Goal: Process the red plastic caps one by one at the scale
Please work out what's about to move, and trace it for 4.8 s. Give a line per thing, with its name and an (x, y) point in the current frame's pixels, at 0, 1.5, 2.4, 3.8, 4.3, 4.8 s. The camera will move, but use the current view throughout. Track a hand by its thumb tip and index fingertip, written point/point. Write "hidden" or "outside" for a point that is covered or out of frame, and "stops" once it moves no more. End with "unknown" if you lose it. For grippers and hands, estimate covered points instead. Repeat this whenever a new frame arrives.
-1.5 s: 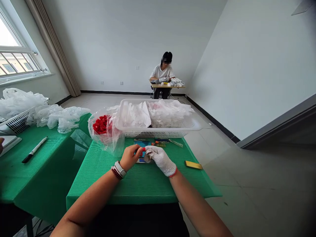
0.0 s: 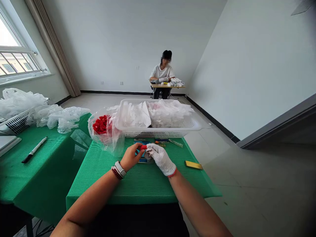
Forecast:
small red plastic cap: (144, 147) (143, 148) (143, 148) (142, 135) (139, 117) (136, 117)
thin translucent plastic bag: hidden hidden hidden hidden (143, 114) (148, 119)
left hand: (144, 150)/(144, 148) (143, 150)/(143, 148) (144, 150)/(145, 147) (142, 134)/(143, 134) (139, 118)/(139, 119) (136, 118)/(138, 117)
right hand: (148, 149)/(144, 149) (146, 149)/(142, 150) (146, 150)/(142, 151) (156, 130)/(152, 132) (147, 121)/(147, 118) (162, 115)/(160, 115)

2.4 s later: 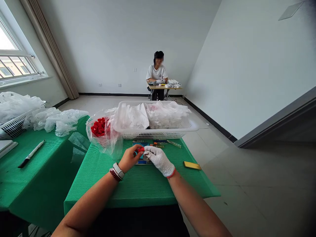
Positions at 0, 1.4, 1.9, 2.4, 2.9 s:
small red plastic cap: (142, 149) (141, 137) (138, 119) (134, 119) hidden
thin translucent plastic bag: hidden hidden (142, 115) (147, 120) (146, 149)
left hand: (143, 151)/(144, 149) (141, 136)/(142, 136) (138, 120)/(138, 121) (134, 120)/(137, 119) (133, 141)/(135, 134)
right hand: (145, 152)/(141, 153) (155, 132)/(151, 134) (146, 123)/(146, 119) (160, 116)/(158, 116) (168, 139)/(162, 135)

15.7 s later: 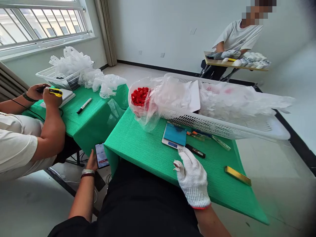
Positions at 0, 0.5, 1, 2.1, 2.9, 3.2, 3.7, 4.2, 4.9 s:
left hand: (94, 150)/(103, 148) (95, 150)/(100, 148) (90, 148)/(96, 145) (93, 149)/(98, 148) (94, 149)/(99, 147) (95, 149)/(99, 148) (95, 149)/(100, 148) (95, 149)/(100, 148) (95, 152)/(103, 150)
right hand: (176, 162)/(180, 150) (174, 162)/(178, 151) (175, 162)/(174, 156) stops

